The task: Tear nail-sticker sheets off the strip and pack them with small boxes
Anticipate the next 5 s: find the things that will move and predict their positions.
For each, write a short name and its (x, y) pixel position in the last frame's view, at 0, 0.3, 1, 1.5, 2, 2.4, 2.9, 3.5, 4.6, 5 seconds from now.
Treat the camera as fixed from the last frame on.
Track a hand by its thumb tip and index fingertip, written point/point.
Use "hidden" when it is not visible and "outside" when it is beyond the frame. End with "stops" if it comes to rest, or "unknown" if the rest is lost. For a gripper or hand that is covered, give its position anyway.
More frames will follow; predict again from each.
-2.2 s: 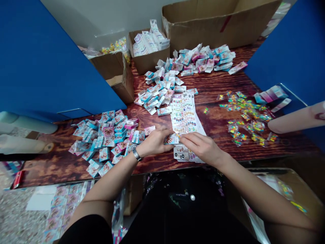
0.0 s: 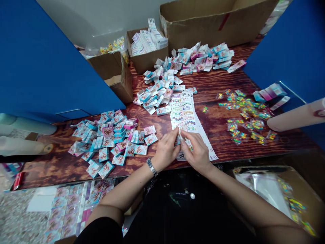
small blue and pink box: (178, 140) (175, 139) (155, 130) (163, 129) (141, 121) (126, 110) stops
nail-sticker sheet: (177, 115) (177, 115) (177, 115) (177, 115) (177, 115) (177, 115) (178, 124) (177, 122) (179, 137) hidden
left hand: (178, 143)/(180, 127) (173, 143)/(177, 129) (153, 125)/(156, 123) (158, 122)/(165, 123) (150, 126)/(142, 112) (175, 142)/(175, 134) (177, 130)/(183, 130) (183, 153)/(186, 131) (182, 142)/(183, 134) (165, 113)/(168, 108)
right hand: (183, 143)/(181, 130) (179, 147)/(177, 133) (190, 124)/(187, 120) (173, 141)/(167, 128) (188, 121)/(184, 110) (189, 122)/(187, 121) (193, 146)/(185, 143) (183, 149)/(178, 143) (207, 109)/(204, 110) (209, 115)/(205, 115)

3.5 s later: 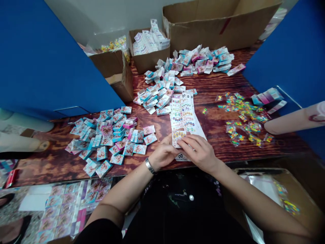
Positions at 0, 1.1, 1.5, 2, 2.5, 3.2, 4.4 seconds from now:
small blue and pink box: (164, 110) (164, 110) (164, 113) (164, 115) (172, 135) (171, 140) (176, 141)
nail-sticker sheet: (177, 122) (179, 137) hidden hidden hidden hidden hidden
small clear packet of colorful pieces: (205, 110) (205, 112) (205, 116) (206, 120) (189, 125) (181, 134) hidden
left hand: (183, 153)/(186, 131) (182, 142)/(183, 135) (166, 113)/(168, 108) (164, 118)/(166, 114) (170, 127)/(172, 130) (172, 130)/(174, 134) (177, 146)/(179, 136)
right hand: (183, 149)/(178, 143) (207, 110)/(204, 112) (208, 116)/(205, 116) (210, 121)/(207, 119) (196, 127)/(190, 124) (192, 137)/(182, 138) (185, 142)/(183, 145)

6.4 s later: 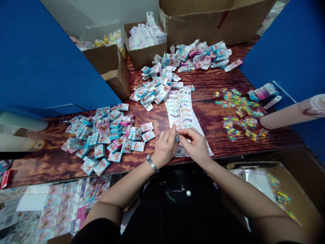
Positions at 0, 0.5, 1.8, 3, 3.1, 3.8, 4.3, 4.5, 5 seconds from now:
small blue and pink box: (177, 138) (178, 136) hidden (146, 113) stops
nail-sticker sheet: (174, 118) (174, 118) (174, 118) (174, 118) (174, 118) (190, 134) (184, 141) (182, 141) (182, 144)
small clear packet of colorful pieces: hidden hidden hidden hidden hidden hidden hidden (221, 118) (211, 123)
left hand: (177, 141)/(177, 124) (178, 141)/(176, 124) (161, 134)/(157, 120) (181, 146)/(182, 129) (181, 148)/(183, 128) (189, 141)/(190, 129) (187, 142)/(189, 138) (185, 142)/(186, 139) (186, 145)/(187, 141)
right hand: (180, 136)/(177, 132) (181, 136)/(182, 127) (185, 125)/(182, 115) (181, 145)/(172, 137) (179, 146)/(172, 137) (190, 141)/(188, 126) (218, 123)/(215, 121) (222, 118)/(219, 116) (213, 122)/(210, 122)

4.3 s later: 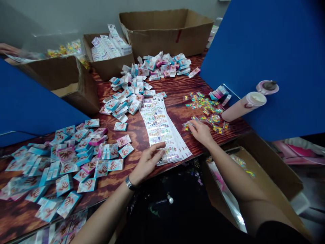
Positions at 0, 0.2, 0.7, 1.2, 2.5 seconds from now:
small clear packet of colorful pieces: hidden (192, 120) (186, 125) stops
left hand: (165, 150)/(166, 145) (163, 151)/(165, 146) (164, 153)/(166, 148) (166, 154)/(168, 149) (73, 126)/(61, 119)
right hand: (191, 125)/(188, 123) (193, 120)/(191, 118) (187, 125)/(185, 125) (184, 127)/(184, 126) (184, 126)/(184, 123)

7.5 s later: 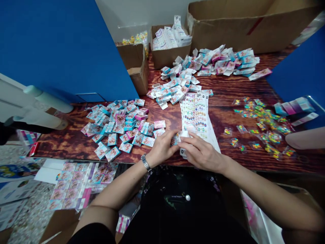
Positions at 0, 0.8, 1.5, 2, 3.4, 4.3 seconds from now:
small blue and pink box: (179, 138) (182, 140) (181, 139) (180, 140) (178, 128) (174, 128)
left hand: (179, 144)/(181, 132) (178, 144)/(184, 136) (178, 142)/(180, 126) (179, 142)/(179, 124) (176, 136)/(176, 122) (206, 150)/(206, 149)
right hand: (188, 151)/(177, 146) (186, 141)/(185, 132) (184, 139)/(180, 134) (183, 146)/(180, 133) (203, 126)/(201, 115) (201, 124)/(199, 117)

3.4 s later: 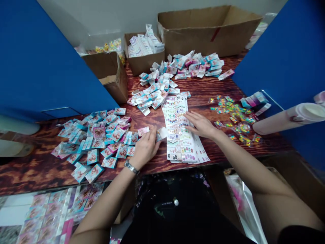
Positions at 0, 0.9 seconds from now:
left hand: (160, 142)/(158, 128) (189, 152)/(189, 150)

